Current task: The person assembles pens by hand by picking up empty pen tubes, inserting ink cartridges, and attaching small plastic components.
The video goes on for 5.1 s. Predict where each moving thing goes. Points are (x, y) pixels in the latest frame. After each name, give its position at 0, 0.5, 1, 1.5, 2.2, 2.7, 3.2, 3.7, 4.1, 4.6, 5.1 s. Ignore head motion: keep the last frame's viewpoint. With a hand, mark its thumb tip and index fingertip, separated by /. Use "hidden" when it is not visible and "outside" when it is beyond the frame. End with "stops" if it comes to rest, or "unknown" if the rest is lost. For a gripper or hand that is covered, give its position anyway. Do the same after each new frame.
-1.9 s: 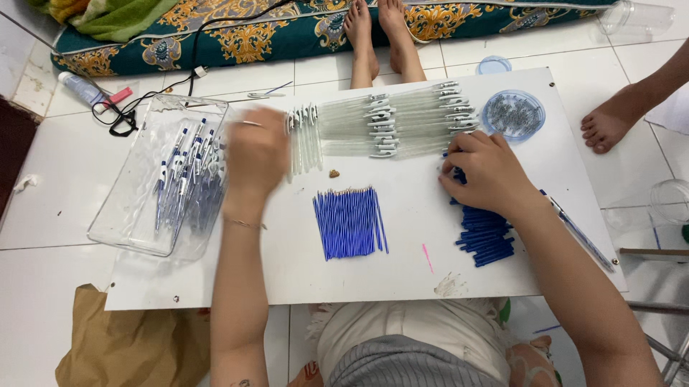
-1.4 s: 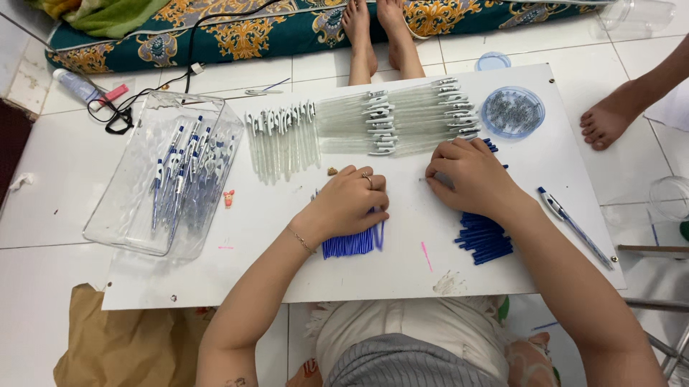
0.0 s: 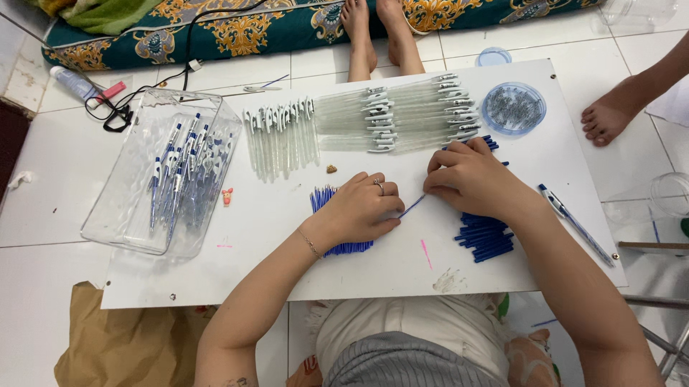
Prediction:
thin blue ink cartridge: (402, 215) (404, 194) (399, 179) (400, 181) (403, 178) (406, 183) hidden hidden hidden hidden hidden
clear pen tube with white clip: hidden (437, 141) (437, 141) (438, 140) (503, 114) (440, 165) (428, 179) (416, 194) (387, 169) (392, 171) (394, 173)
small metal spring: (423, 196) (417, 181) (408, 161) (411, 163) (414, 164) (421, 171) hidden hidden hidden hidden hidden
left hand: (397, 221)/(398, 210) (402, 201)/(400, 201) (398, 184)/(398, 187) (400, 185)/(398, 188) (399, 186)/(396, 190) (403, 189)/(404, 189) (405, 194)/(403, 196) (416, 202)/(423, 194) (392, 175)/(403, 168) stops
right hand: (428, 192)/(427, 188) (413, 191)/(412, 181) (476, 131)/(472, 118) (475, 131)/(476, 124) (498, 116)/(519, 104) (427, 162)/(422, 157) (411, 184)/(404, 185) (410, 201)/(428, 187) (487, 173)/(480, 157) (489, 164)/(490, 157) (492, 165)/(485, 162)

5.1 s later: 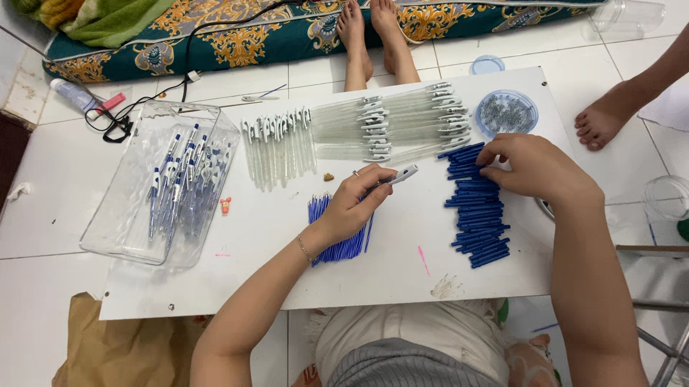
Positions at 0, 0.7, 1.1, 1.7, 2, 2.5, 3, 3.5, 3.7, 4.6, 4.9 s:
dark blue plastic pen plunger: hidden hidden (453, 160) (441, 170) (430, 171) (417, 175) (408, 177) (406, 176) (406, 177) hidden hidden
left hand: (388, 187)/(400, 178) (389, 187)/(399, 180) (389, 187)/(400, 175) (386, 186)/(395, 173) (380, 176)/(388, 169) (379, 175)/(387, 168) (382, 178)/(384, 173) (378, 178)/(383, 172) (378, 178)/(381, 173) (191, 154)/(182, 137) (192, 155)/(179, 153)
right hand: (486, 171)/(480, 168) (489, 173)/(482, 168) (471, 160)/(468, 156) (455, 168)/(453, 165) (443, 170)/(437, 169) (424, 174)/(421, 176) (424, 170)/(422, 172) (420, 173)/(418, 170) (419, 175)/(417, 172) (476, 161)/(470, 162) (469, 175)/(461, 170)

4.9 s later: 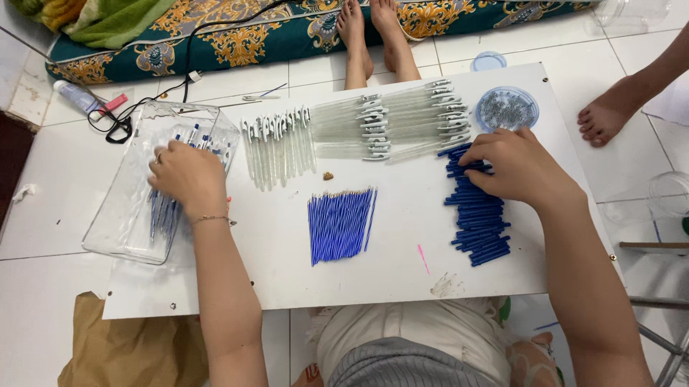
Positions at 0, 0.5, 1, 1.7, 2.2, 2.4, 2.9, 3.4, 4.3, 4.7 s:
thin blue ink cartridge: (370, 220) (370, 220) (394, 209) (394, 207) (389, 190) (391, 192) (361, 180) (398, 190) (382, 160) (390, 163)
clear pen tube with white clip: (428, 147) (428, 147) (429, 148) (423, 146) (445, 138) (435, 146) (393, 180) (395, 187) (387, 156) (399, 148)
left hand: (193, 154)/(180, 152) (378, 209)/(361, 212) (389, 215)/(392, 210) (388, 206)/(385, 206) (391, 189)/(390, 193) (397, 189)/(393, 190) (395, 191)/(404, 176) (391, 186)/(398, 178) (373, 167)/(373, 164) (379, 167)/(376, 178)
right hand: (471, 172)/(463, 167) (467, 166)/(467, 168) (436, 162)/(434, 147) (427, 142)/(420, 136) (453, 127)/(450, 119) (437, 142)/(442, 125) (459, 125)/(458, 116) (504, 118)/(508, 112) (517, 109)/(508, 101) (516, 115)/(512, 110)

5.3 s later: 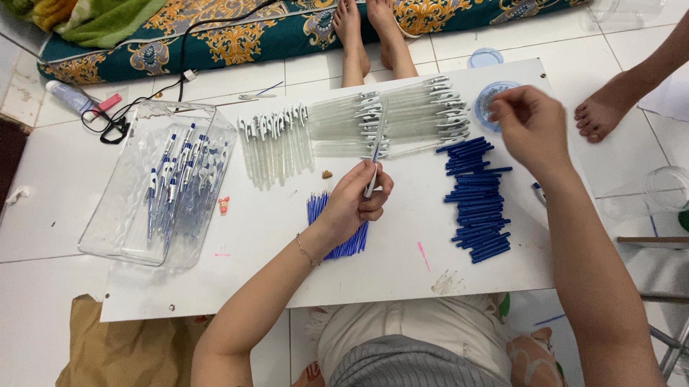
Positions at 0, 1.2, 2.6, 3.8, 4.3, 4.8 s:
thin blue ink cartridge: (376, 156) (357, 158) (375, 164) (405, 173) (400, 177) (403, 193)
clear pen tube with white clip: (377, 148) (357, 163) (255, 153) (362, 176) (363, 178) (329, 158)
small metal spring: (491, 109) (405, 161) hidden (416, 157) (403, 170) hidden
left hand: (375, 164)/(377, 176) (391, 180)/(366, 174) (314, 146)/(287, 147) (396, 186)/(373, 181) (397, 184)/(373, 180) (320, 146)/(345, 161)
right hand: (497, 103)/(494, 100) (410, 161)/(404, 160) (401, 187)/(395, 181) (432, 146)/(427, 139) (406, 175)/(403, 162) (399, 190)/(396, 187)

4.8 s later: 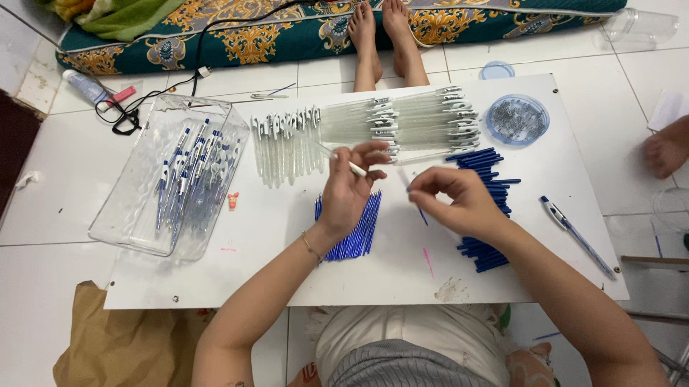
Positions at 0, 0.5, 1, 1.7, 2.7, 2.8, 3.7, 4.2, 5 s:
thin blue ink cartridge: (415, 199) (392, 189) hidden hidden hidden hidden hidden hidden hidden
clear pen tube with white clip: (343, 160) (357, 167) (375, 196) (399, 176) (399, 185) (402, 185) (398, 192) (390, 182) (390, 182)
dark blue plastic pen plunger: hidden hidden hidden hidden (489, 157) (483, 148) (430, 189) (430, 178) (418, 180)
left hand: (336, 148)/(358, 164) (368, 165)/(381, 174) (403, 208)/(395, 176) (398, 185)/(410, 180) (398, 183)/(413, 186) (401, 188)/(417, 186) (403, 196)/(411, 183) (394, 184)/(402, 168) (394, 186)/(395, 164)
right hand: (411, 196)/(408, 193) (401, 199)/(394, 192) (415, 180)/(409, 176) (479, 154)/(468, 142) (485, 160)/(482, 155) (478, 155)/(476, 147) (429, 187)/(427, 185) (438, 176)/(435, 173) (421, 181)/(419, 174)

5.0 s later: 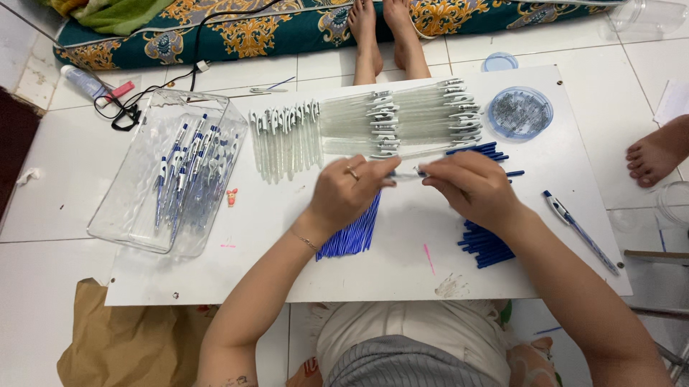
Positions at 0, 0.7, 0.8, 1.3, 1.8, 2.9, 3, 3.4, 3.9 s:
tangled small metal springs: (429, 172) (429, 172) (429, 172) (437, 170) (418, 185) (418, 187) (414, 179) (409, 177) (407, 171)
left hand: (395, 180)/(396, 158) (221, 125)/(214, 122) (280, 126)/(280, 126) (387, 199)/(384, 193) (412, 190)/(412, 170) (413, 189)/(412, 185) (407, 180)/(408, 178) (402, 177)/(405, 178) (399, 175)/(398, 170)
right hand: (423, 175)/(420, 168) (430, 176)/(430, 171) (431, 173)/(433, 170) (441, 169)/(444, 170) (422, 183)/(422, 185) (423, 178)/(418, 166) (418, 183)/(416, 176) (416, 175)/(414, 164) (415, 180)/(410, 172)

